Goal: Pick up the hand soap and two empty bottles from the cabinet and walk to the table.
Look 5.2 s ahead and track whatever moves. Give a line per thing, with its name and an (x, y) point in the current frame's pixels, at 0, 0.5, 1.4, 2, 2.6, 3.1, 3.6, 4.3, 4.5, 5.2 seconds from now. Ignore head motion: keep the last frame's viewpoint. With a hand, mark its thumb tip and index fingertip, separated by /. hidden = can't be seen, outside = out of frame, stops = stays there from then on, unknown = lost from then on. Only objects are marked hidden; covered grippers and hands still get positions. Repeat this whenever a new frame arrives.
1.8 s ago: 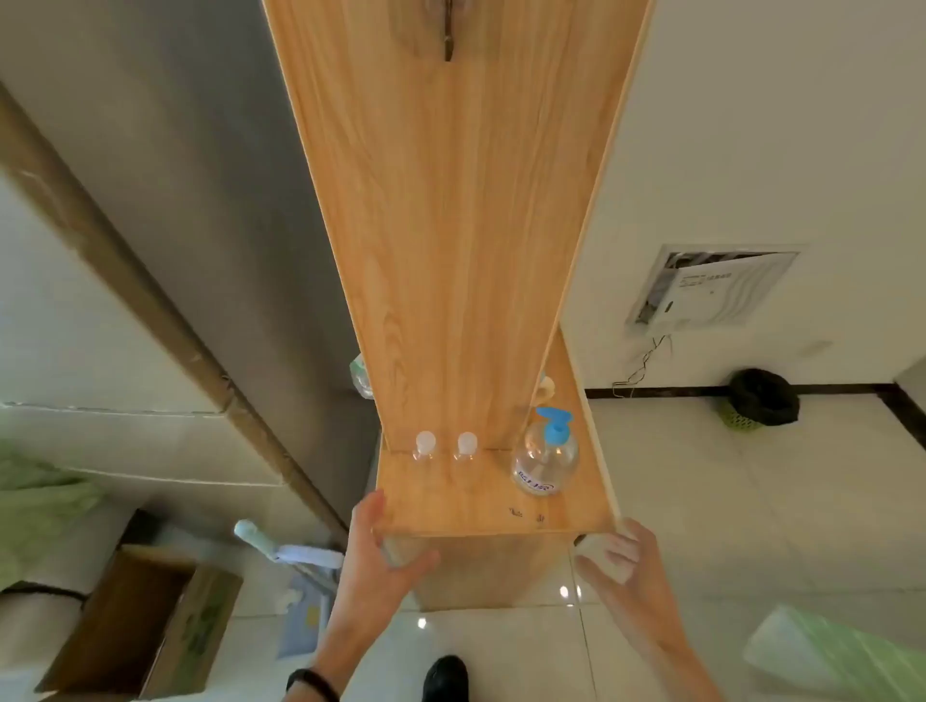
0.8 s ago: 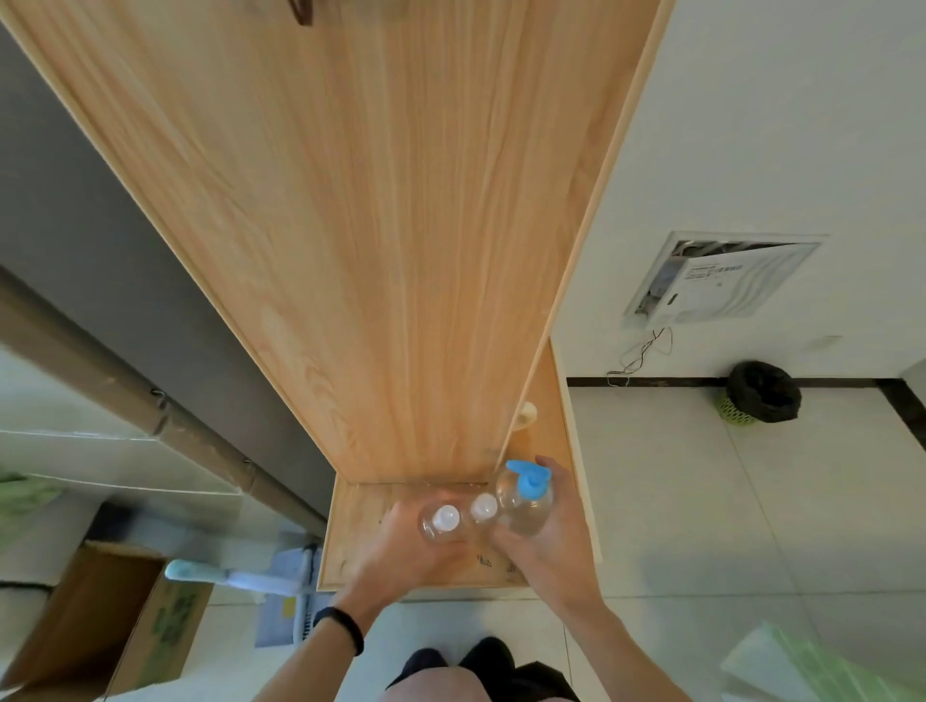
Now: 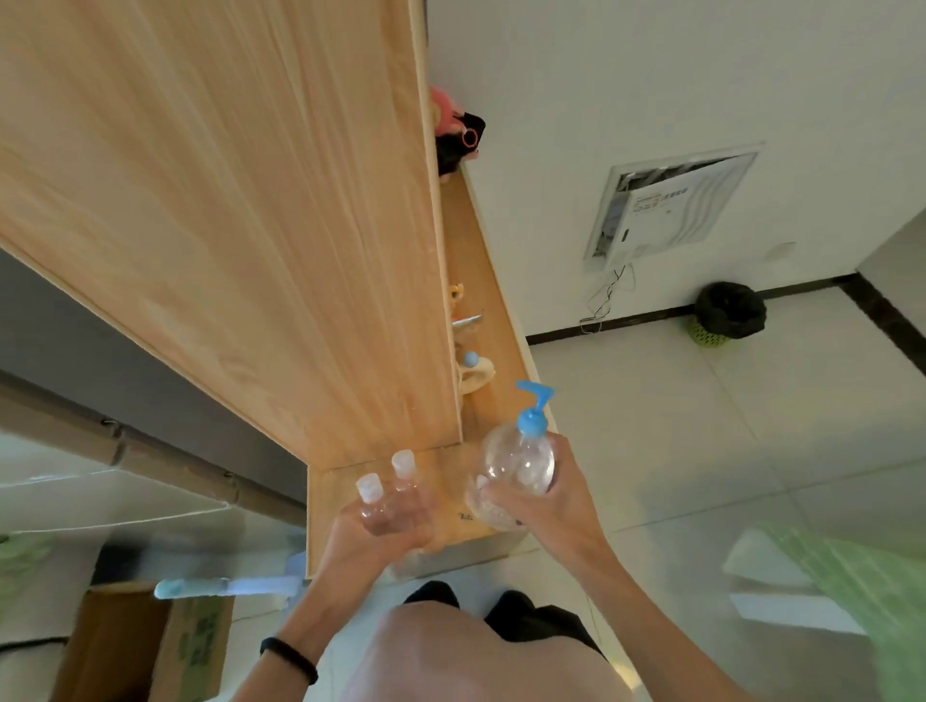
hand soap bottle with blue pump: (514, 469) (556, 664) outside outside outside hidden hidden hidden hidden hidden
small clear plastic bottle: (379, 518) (404, 562) outside outside hidden hidden hidden hidden hidden hidden
small clear plastic bottle: (412, 499) (446, 563) outside outside hidden hidden hidden hidden hidden hidden
small white bottle cap: (370, 486) (414, 510) outside outside hidden hidden hidden hidden hidden hidden
small white bottle cap: (404, 463) (458, 509) outside outside hidden hidden hidden hidden hidden hidden
left hand: (434, 539)/(429, 499) (443, 598)/(459, 553) outside outside outside unknown
right hand: (482, 488)/(515, 446) (540, 646)/(566, 622) outside outside unknown

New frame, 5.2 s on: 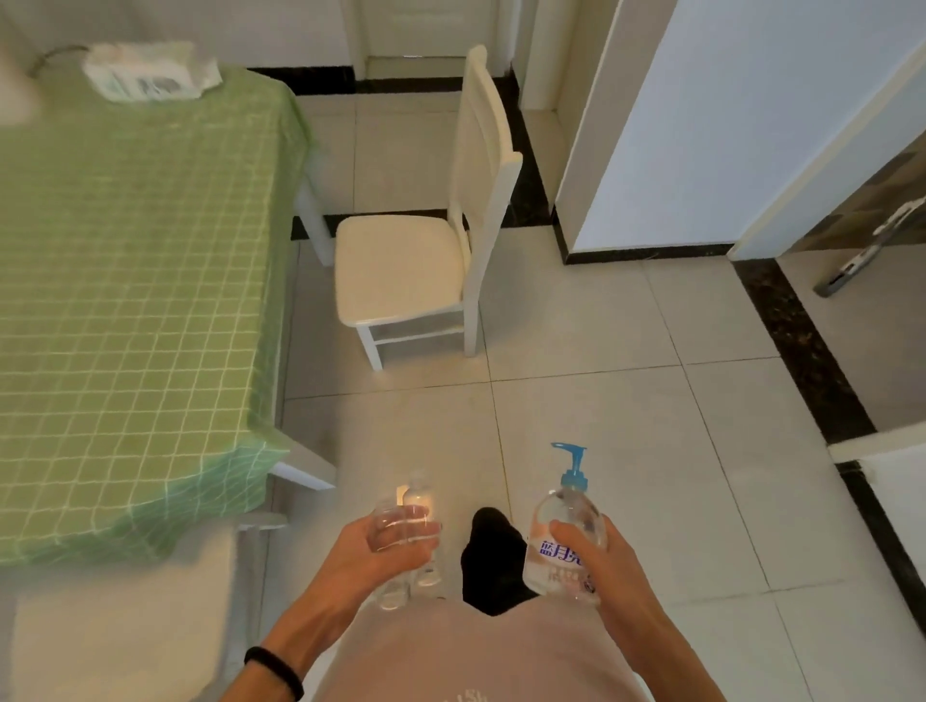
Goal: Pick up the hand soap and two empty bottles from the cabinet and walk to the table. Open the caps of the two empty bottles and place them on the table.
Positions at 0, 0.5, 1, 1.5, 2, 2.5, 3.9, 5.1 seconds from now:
hand soap bottle with blue pump: (564, 538) (491, 373) (382, 231) (330, 177) (266, 171) (228, 167) (136, 116) (141, 118)
small clear plastic bottle: (391, 551) (343, 442) (287, 309) (269, 261) (213, 241) (196, 256) (124, 184) (117, 181)
small clear plastic bottle: (422, 536) (367, 408) (299, 276) (263, 224) (205, 203) (188, 223) (127, 157) (126, 156)
small white bottle cap: (386, 496) (318, 407) (260, 283) (231, 256) (176, 236) (157, 250) (101, 178) (91, 171)
small white bottle cap: (418, 482) (340, 364) (266, 234) (216, 199) (156, 180) (137, 202) (106, 144) (102, 141)
left hand: (434, 557)/(426, 516) (383, 429)/(369, 409) (319, 293)/(307, 290) (295, 238)/(276, 242) (231, 217)/(210, 217) (213, 231)/(191, 233) (146, 179)/(118, 167) (141, 177)/(112, 165)
right hand: (549, 526)/(563, 513) (483, 371)/(489, 369) (357, 225)/(380, 236) (312, 181)/(323, 190) (252, 175)/(262, 191) (217, 174)/(219, 183) (152, 143)/(115, 124) (147, 143)/(113, 125)

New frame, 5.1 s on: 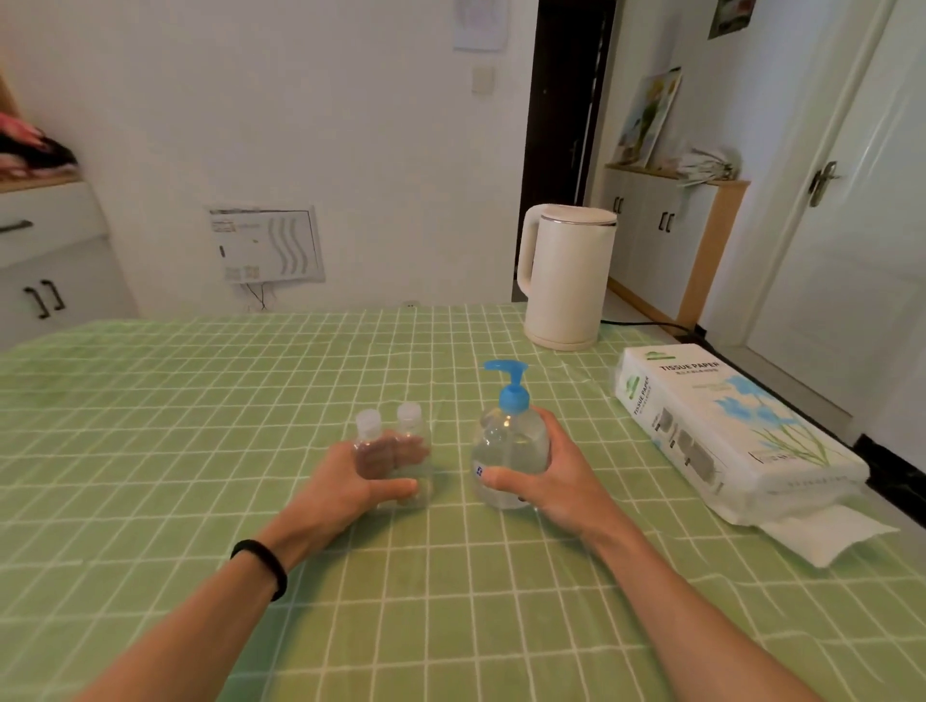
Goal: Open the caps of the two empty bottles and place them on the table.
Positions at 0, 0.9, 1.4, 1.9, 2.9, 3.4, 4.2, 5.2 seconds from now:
hand soap bottle with blue pump: (511, 452) (497, 429) stops
small clear plastic bottle: (375, 462) (370, 437) (315, 450) (391, 500) (394, 513) (397, 514) (298, 469) (272, 462)
small clear plastic bottle: (412, 457) (407, 426) stops
small white bottle cap: (369, 423) (365, 398) (300, 412) (419, 457) (445, 485) (452, 485) (606, 460) hidden
small white bottle cap: (409, 415) (403, 389) stops
left hand: (412, 491)/(418, 442) (405, 462)/(407, 418) (359, 460)/(342, 417) (419, 510)/(401, 483) (426, 528)/(417, 484) (422, 537)/(418, 487) (301, 486)/(294, 442) (274, 453)/(212, 396)
right hand: (480, 478)/(503, 416) (475, 458)/(498, 399) (501, 432)/(541, 394) (462, 464)/(453, 469) (448, 515)/(448, 448) (449, 512)/(441, 486) (587, 464)/(598, 447) (599, 450)/(608, 438)

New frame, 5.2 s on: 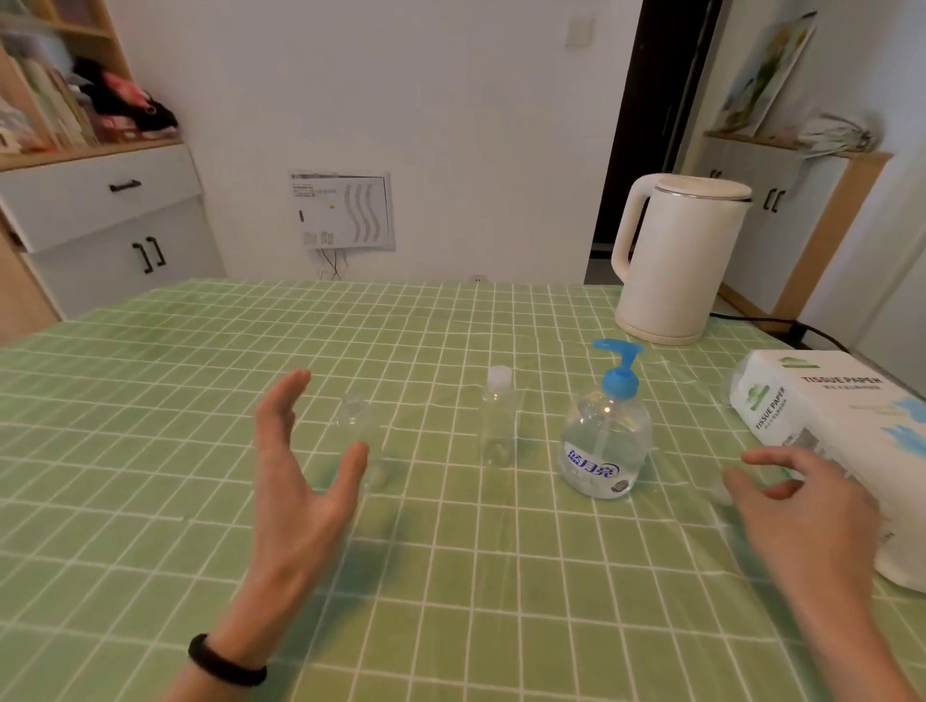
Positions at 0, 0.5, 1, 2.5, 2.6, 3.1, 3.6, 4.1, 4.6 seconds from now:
small clear plastic bottle: (499, 423) (499, 423) (500, 464) (501, 514) (500, 514) (500, 515) (490, 489) stops
small white bottle cap: (499, 378) (499, 378) (546, 426) (573, 491) (572, 492) (577, 496) (756, 453) (758, 503) (744, 505)
left hand: (368, 438)/(308, 371) (525, 462)/(468, 381) (523, 494)/(508, 444) (506, 549)/(499, 486) (508, 550)/(501, 487) (509, 553)/(506, 490) (494, 525)/(492, 470) (486, 517)/(482, 466) (488, 516)/(482, 466)
right hand: (723, 470)/(737, 458) (659, 456)/(663, 449) (610, 463)/(613, 454) (567, 509)/(554, 482) (569, 513)/(555, 481) (562, 503)/(565, 456) (747, 454)/(745, 422) (753, 499)/(743, 473) (715, 503)/(747, 468)

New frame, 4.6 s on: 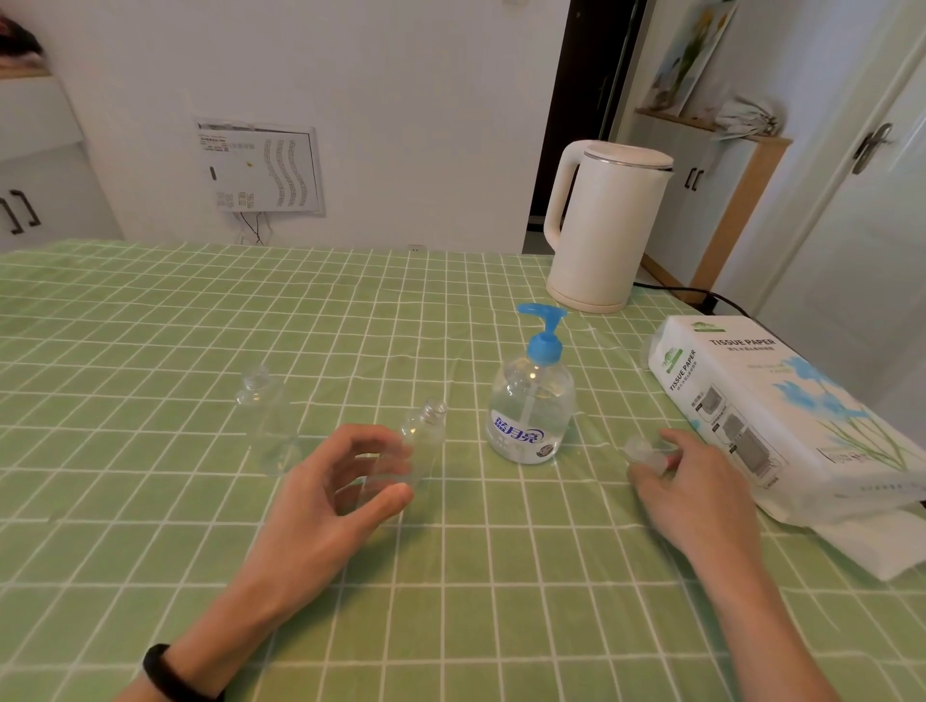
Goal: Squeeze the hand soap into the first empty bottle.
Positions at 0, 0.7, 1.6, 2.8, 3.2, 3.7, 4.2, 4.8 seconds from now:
hand soap bottle with blue pump: (531, 405) (528, 402) (510, 451) (499, 431) (501, 430) (502, 434) stops
small clear plastic bottle: (407, 457) (401, 450) (432, 391) (441, 380) (447, 382) (446, 387) (448, 397) (448, 397)
left hand: (407, 490)/(402, 439) (403, 485)/(396, 439) (435, 422)/(424, 369) (443, 409)/(439, 355) (454, 418)/(452, 347) (451, 421)/(449, 352) stops
right hand: (632, 461)/(661, 427) (576, 270)/(501, 332) (544, 337)/(506, 418) (540, 336)/(508, 407) (539, 334)/(505, 404) (540, 325)/(506, 410) (534, 345)/(502, 407) (536, 345)/(500, 406)

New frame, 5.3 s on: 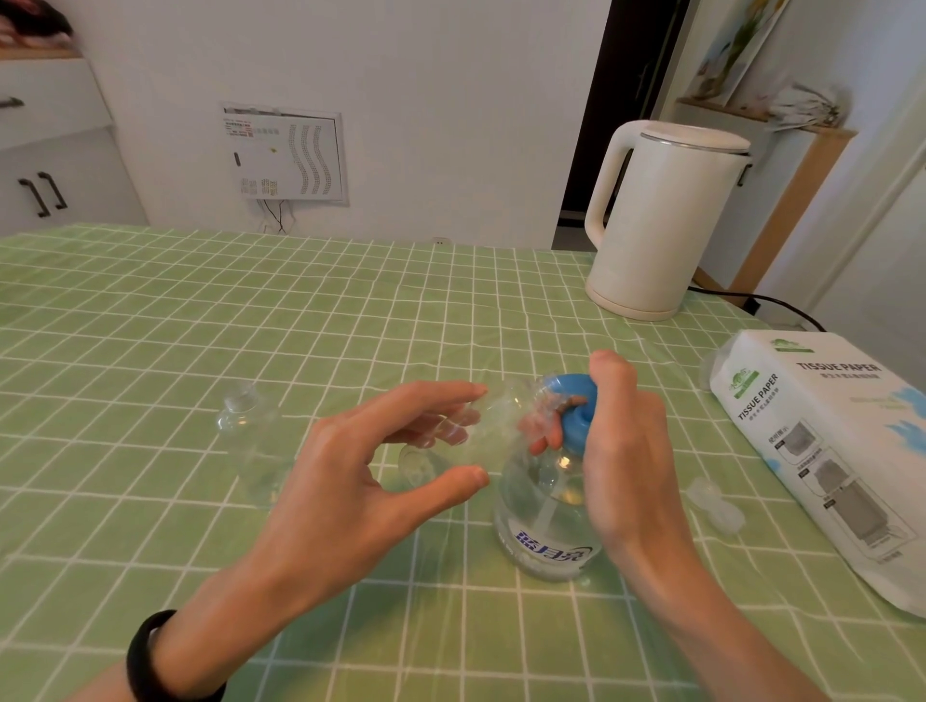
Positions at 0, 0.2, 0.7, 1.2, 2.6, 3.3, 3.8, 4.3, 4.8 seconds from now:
right hand: (602, 354)/(555, 455) (591, 371)/(546, 454) (595, 365)/(550, 454) (595, 357)/(557, 455) (586, 374)/(540, 453) (585, 367)/(545, 456) (585, 373)/(546, 456) (589, 363)/(551, 456) (592, 358)/(550, 459)

